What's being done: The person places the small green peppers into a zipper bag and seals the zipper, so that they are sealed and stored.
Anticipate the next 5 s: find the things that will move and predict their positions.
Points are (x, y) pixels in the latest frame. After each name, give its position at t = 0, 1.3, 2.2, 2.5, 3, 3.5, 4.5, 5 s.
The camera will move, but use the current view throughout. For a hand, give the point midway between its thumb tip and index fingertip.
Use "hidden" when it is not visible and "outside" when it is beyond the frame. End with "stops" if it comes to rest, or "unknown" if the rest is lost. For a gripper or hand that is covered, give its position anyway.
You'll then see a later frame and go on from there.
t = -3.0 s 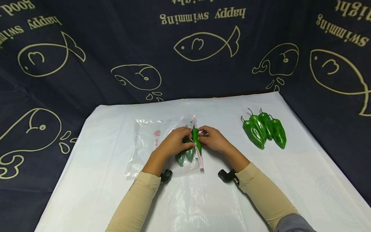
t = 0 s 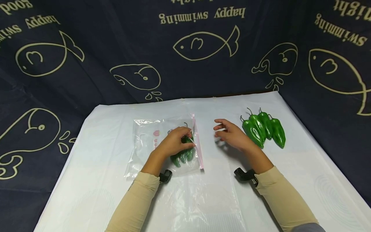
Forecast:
small green pepper: (253, 133) (253, 133) (252, 133) (252, 133) (251, 134) (250, 134) (249, 134) (239, 133)
right hand: (216, 127) (242, 124) (251, 125) (251, 126) (249, 127) (246, 127) (246, 127) (238, 125)

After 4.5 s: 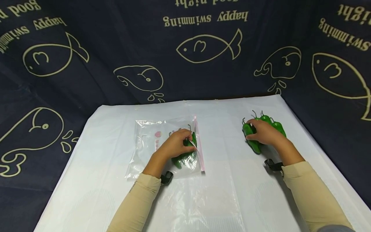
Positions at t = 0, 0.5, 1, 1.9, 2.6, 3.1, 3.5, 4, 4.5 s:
small green pepper: (251, 137) (241, 136) (228, 138) (212, 139) (202, 142) (200, 142) (198, 141) (194, 146) (194, 147)
right hand: (248, 130) (240, 128) (227, 130) (210, 131) (202, 133) (200, 134) (198, 134) (196, 137) (198, 137)

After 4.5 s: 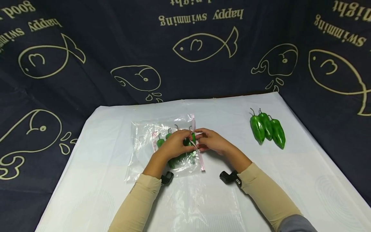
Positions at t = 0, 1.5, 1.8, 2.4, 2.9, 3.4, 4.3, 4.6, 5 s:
right hand: (197, 136) (236, 121) (249, 119) (257, 117) (257, 119) (256, 120) (255, 120) stops

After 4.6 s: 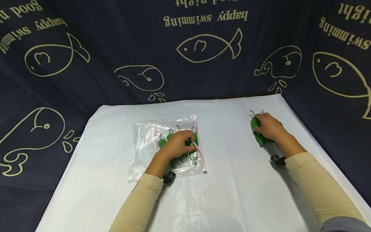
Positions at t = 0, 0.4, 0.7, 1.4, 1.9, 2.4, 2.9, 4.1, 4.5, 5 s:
small green pepper: (257, 131) (257, 131) (256, 131) (240, 133) (219, 137) (207, 141) (201, 143) (198, 143) (195, 146) (192, 148)
right hand: (257, 122) (255, 122) (255, 121) (240, 124) (218, 127) (206, 132) (201, 134) (200, 136) (200, 137) (198, 139)

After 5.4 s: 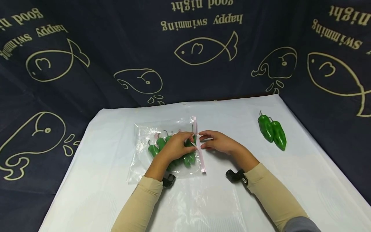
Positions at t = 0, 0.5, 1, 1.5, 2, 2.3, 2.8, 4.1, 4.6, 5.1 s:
small green pepper: (265, 128) (265, 128) (265, 128) (265, 128) (264, 128) (263, 128) (263, 127) (248, 127) (221, 132) (208, 135)
right hand: (202, 140) (228, 127) (256, 118) (268, 118) (264, 118) (263, 119) (262, 120) (248, 117) (222, 123) (209, 126)

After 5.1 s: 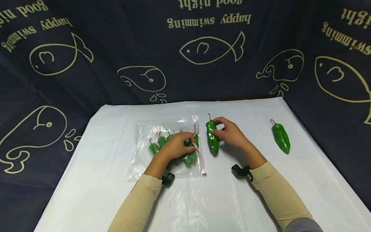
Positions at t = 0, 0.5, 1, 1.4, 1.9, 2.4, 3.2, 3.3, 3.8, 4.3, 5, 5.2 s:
small green pepper: (212, 137) (205, 143) (202, 145) (201, 144) (201, 145) (201, 146) (199, 145) (199, 146) (195, 150) (197, 148) stops
right hand: (212, 127) (205, 133) (202, 136) (201, 135) (201, 138) (201, 139) (200, 139) (200, 139) (200, 139) (204, 137) (229, 127) (238, 124)

